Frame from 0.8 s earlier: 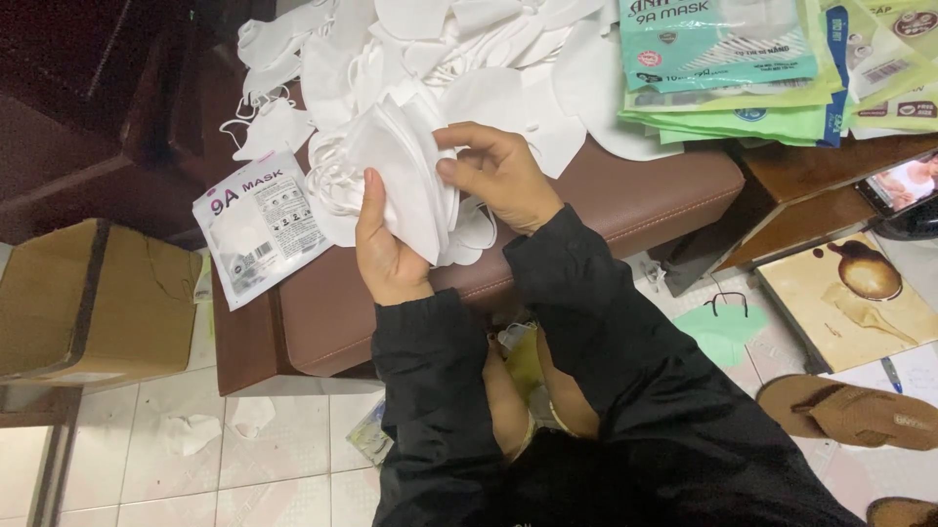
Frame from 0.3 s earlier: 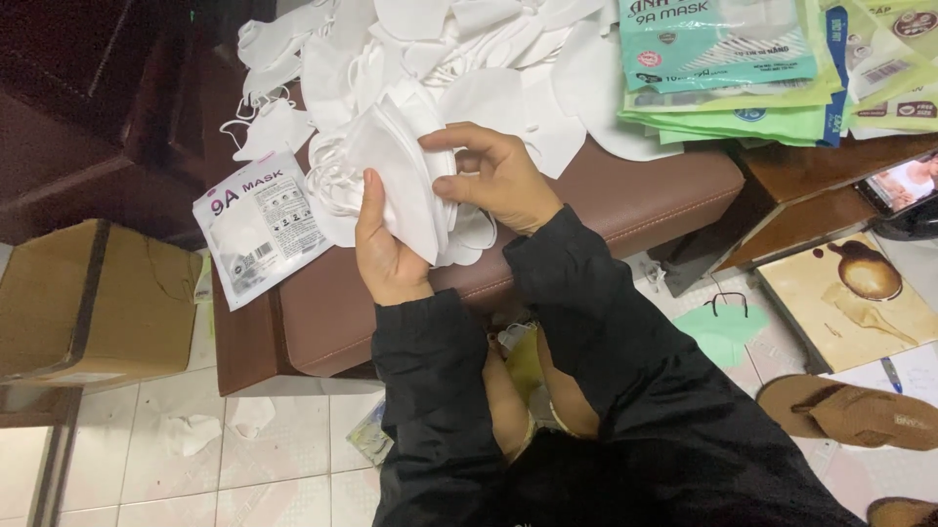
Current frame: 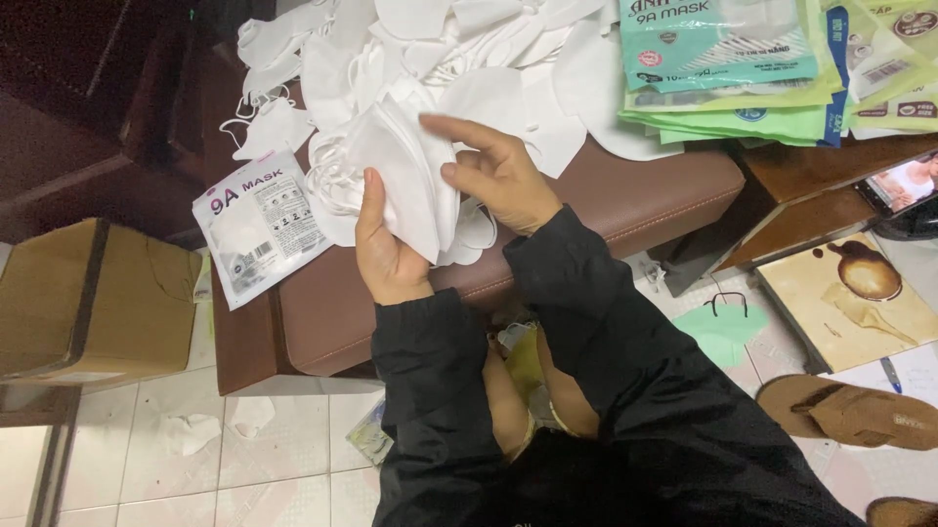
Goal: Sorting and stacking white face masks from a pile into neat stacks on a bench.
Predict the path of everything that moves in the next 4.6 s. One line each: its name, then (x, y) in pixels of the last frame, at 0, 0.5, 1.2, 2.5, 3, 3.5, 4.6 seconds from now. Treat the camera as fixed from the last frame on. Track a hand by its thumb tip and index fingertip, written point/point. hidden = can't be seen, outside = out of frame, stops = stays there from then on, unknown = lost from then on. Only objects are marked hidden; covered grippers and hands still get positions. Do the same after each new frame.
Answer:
stack of white face masks: (391, 173) (391, 172) (398, 172) (397, 159) (382, 155) (319, 171) (532, 67)
teal 9A mask bag: (715, 32) (715, 32) (715, 32) (715, 32) (715, 16) (626, 94) (476, 176)
left hand: (371, 165)/(388, 147) (373, 166)/(388, 148) (379, 165)/(384, 152) (392, 171)/(348, 156) (384, 169)/(336, 154) (322, 192)/(276, 201) (438, 185)/(423, 175)
right hand: (438, 168)/(426, 126) (437, 160)/(427, 126) (449, 145)/(444, 102) (465, 127)/(464, 103) (644, 86)/(648, 71) (538, 78)/(529, 62) (525, 80)/(531, 62)

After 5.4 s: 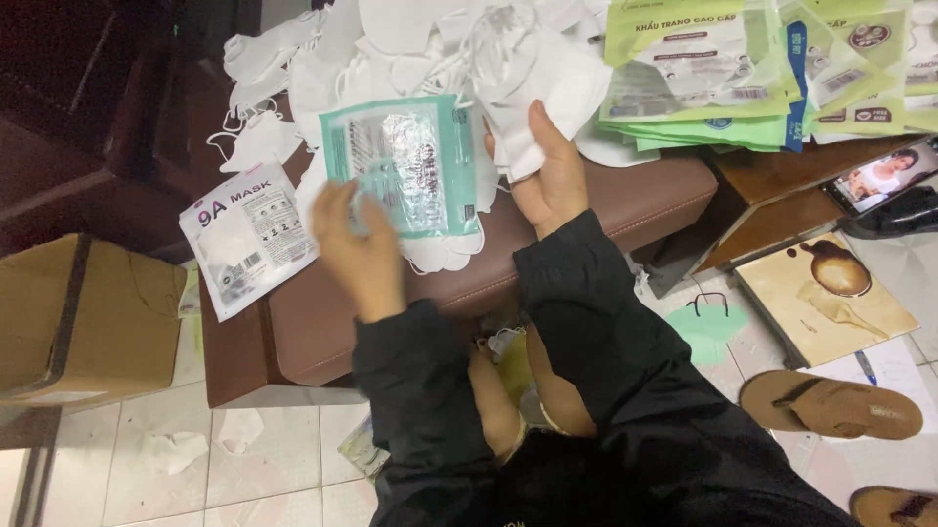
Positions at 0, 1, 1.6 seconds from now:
stack of white face masks: (535, 88) (447, 145) (458, 158)
teal 9A mask bag: (402, 165) (358, 155) (392, 161)
left hand: (362, 201)/(356, 183) (395, 171)/(397, 166) (425, 168)/(428, 157)
right hand: (533, 103)/(521, 87) (469, 157)/(473, 121) (446, 171)/(456, 159)

